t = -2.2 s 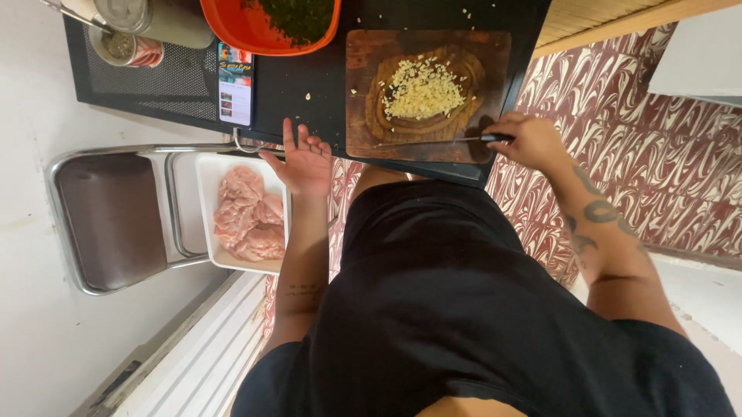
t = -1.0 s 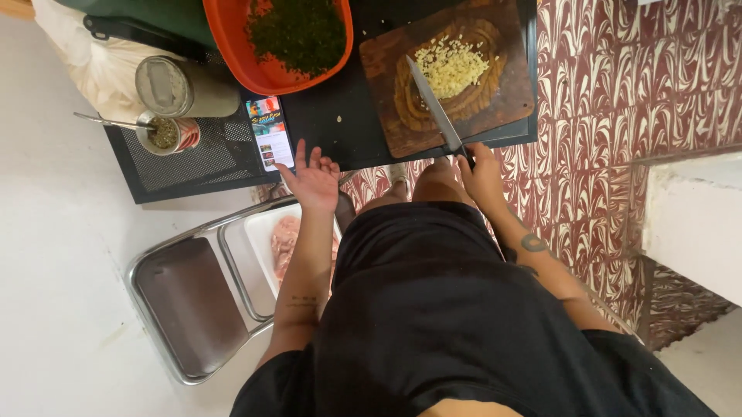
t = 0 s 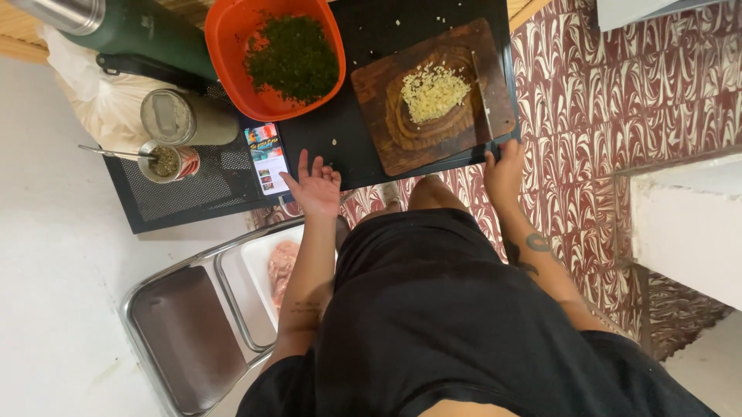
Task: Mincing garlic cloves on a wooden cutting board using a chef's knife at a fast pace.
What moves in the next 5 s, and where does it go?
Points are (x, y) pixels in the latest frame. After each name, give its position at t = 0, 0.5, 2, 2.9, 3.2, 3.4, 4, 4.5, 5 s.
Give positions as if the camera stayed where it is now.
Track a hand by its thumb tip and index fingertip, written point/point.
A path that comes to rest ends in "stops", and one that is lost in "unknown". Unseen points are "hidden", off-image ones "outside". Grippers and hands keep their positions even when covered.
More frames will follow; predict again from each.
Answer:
chef's knife with black handle: (485, 114) (478, 112) (492, 153) (463, 146) (462, 151) (468, 157) (471, 147) (484, 131) (481, 54)
left hand: (280, 172)/(304, 153) (277, 172)/(302, 153) (447, 125)/(437, 78) (445, 172)/(459, 126) (446, 138)/(451, 87) (440, 108)/(437, 64) (353, 100)/(385, 87) (343, 98)/(380, 81) (302, 140)/(332, 109)
right hand: (485, 154)/(500, 148) (479, 152)/(493, 146) (500, 199)/(524, 188) (479, 175)/(476, 159) (482, 183)/(482, 169) (487, 192)/(487, 176) (484, 185)/(488, 166) (501, 173)/(503, 157) (515, 53)/(500, 48)

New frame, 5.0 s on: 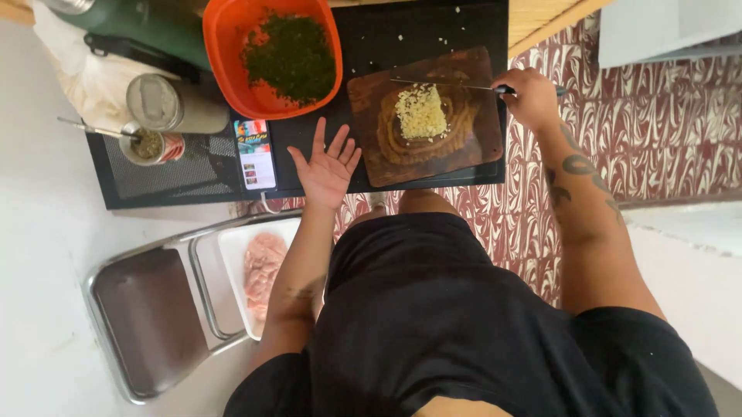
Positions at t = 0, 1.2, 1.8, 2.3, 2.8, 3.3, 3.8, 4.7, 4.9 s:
chef's knife with black handle: (475, 87) (485, 109) (487, 127) (477, 118) (470, 107) (477, 114) (469, 108) (464, 135) (455, 144)
pile of minced garlic: (421, 112) (431, 124) (436, 123) (431, 123) stops
left hand: (289, 148)/(323, 121) (366, 146)/(355, 120) (384, 134)/(371, 120) (404, 130)/(388, 114) (393, 131)/(377, 114) (419, 94)/(402, 75) (408, 95)/(392, 77) (410, 109)/(399, 88) (411, 112)/(403, 91)
right hand: (507, 91)/(494, 85) (502, 114)/(499, 107) (493, 122)/(488, 126) (480, 117)/(481, 113) (478, 99)/(470, 92) (484, 109)/(480, 112) (478, 103)/(468, 109) (476, 143)/(474, 143) (467, 152)/(465, 150)

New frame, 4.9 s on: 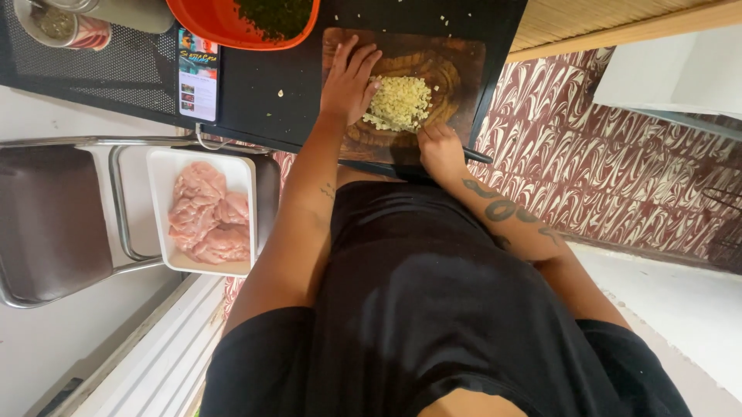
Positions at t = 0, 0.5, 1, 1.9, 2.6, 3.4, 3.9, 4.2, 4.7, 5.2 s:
chef's knife with black handle: (415, 131) (412, 136) (396, 147) (412, 132) (427, 116) (413, 110) (418, 121) (423, 115) (422, 89) (414, 102)
left hand: (379, 78)/(378, 51) (377, 74)/(377, 46) (374, 80)/(377, 55) (368, 77)/(368, 49) (370, 72)/(365, 48) (367, 70)/(357, 43) (370, 76)/(364, 50) (364, 74)/(361, 48) (357, 64)/(346, 42) (359, 69)/(348, 43)
right hand: (424, 144)/(423, 141) (429, 151)/(424, 148) (409, 162)/(406, 160) (426, 137)/(420, 143) (441, 117)/(427, 115) (439, 118)/(433, 122) (432, 131)/(431, 133) (440, 121)/(433, 126) (439, 92)/(422, 91) (430, 110)/(422, 106)

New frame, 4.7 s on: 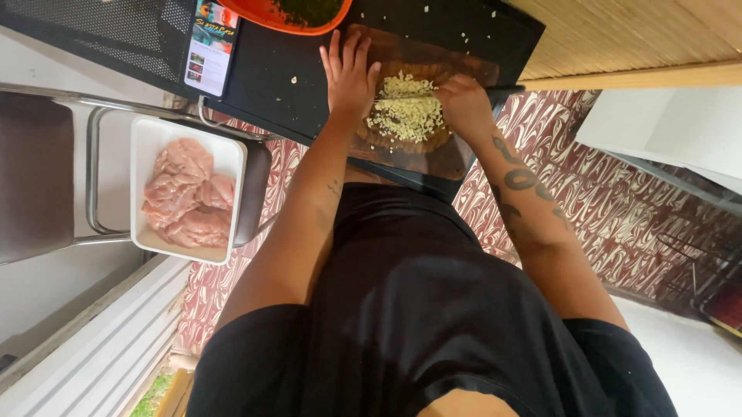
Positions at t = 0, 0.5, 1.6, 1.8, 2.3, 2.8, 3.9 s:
chef's knife with black handle: (436, 95) (426, 107) (424, 120) (431, 86) (429, 79) (426, 91) (424, 103)
left hand: (377, 60)/(368, 36) (379, 65)/(370, 38) (379, 73)/(377, 48) (371, 61)/(366, 38) (372, 56)/(361, 33) (372, 59)/(362, 34) (380, 64)/(374, 39)
right hand: (452, 101)/(435, 97) (439, 117)/(432, 112) (441, 129)/(429, 129) (443, 89)/(437, 96) (444, 82)/(433, 83) (447, 97)/(437, 97) (444, 111)/(438, 112)

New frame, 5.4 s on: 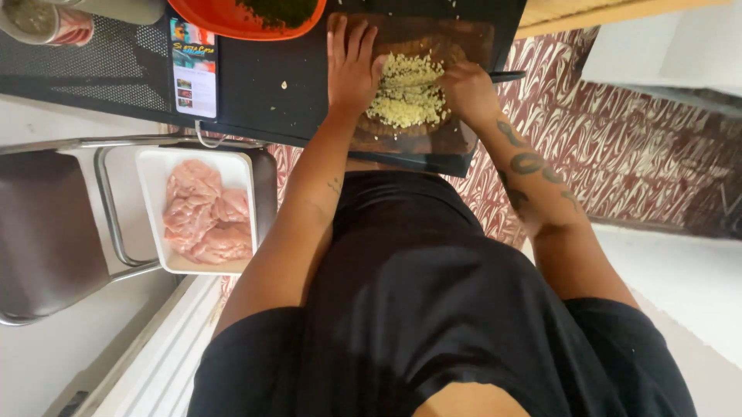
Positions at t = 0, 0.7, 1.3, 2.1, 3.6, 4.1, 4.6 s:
chef's knife with black handle: (437, 80) (439, 67) (443, 107) (444, 112) (470, 154) (453, 121) (463, 126)
left hand: (384, 56)/(375, 26) (373, 36)/(356, 10) (419, 159)/(405, 113) (448, 162)/(455, 115) (414, 106)/(411, 52) (480, 179)/(494, 121) (441, 126)/(443, 78)
right hand: (455, 91)/(445, 91) (450, 59)/(440, 70) (449, 140)/(451, 115) (446, 161)/(463, 114) (486, 192)/(488, 164) (479, 165)/(494, 143) (484, 171)/(507, 145)

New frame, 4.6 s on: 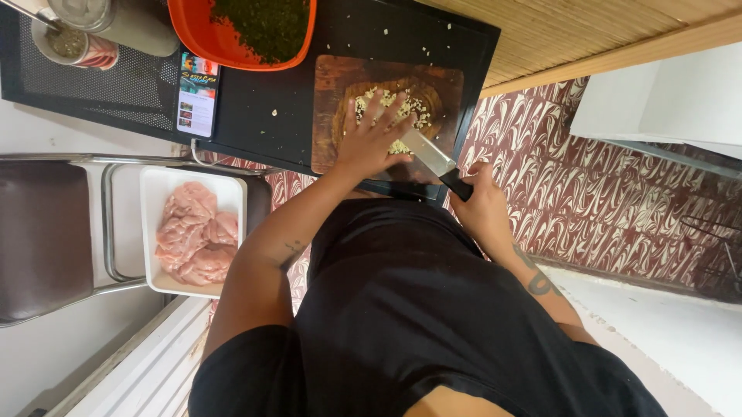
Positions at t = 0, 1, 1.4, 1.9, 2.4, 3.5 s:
chef's knife with black handle: (431, 156) (421, 161) (422, 155) (405, 157) (440, 149) (393, 163)
left hand: (413, 157)/(416, 116) (306, 123)/(363, 110) (297, 129)/(356, 116) (251, 131)/(288, 101) (252, 120)/(284, 99) (259, 76)/(295, 71)
right hand: (451, 199)/(470, 175) (446, 189)/(445, 175) (447, 186)/(447, 173) (436, 173)/(436, 163) (457, 191)/(453, 171) (381, 197)/(397, 173)

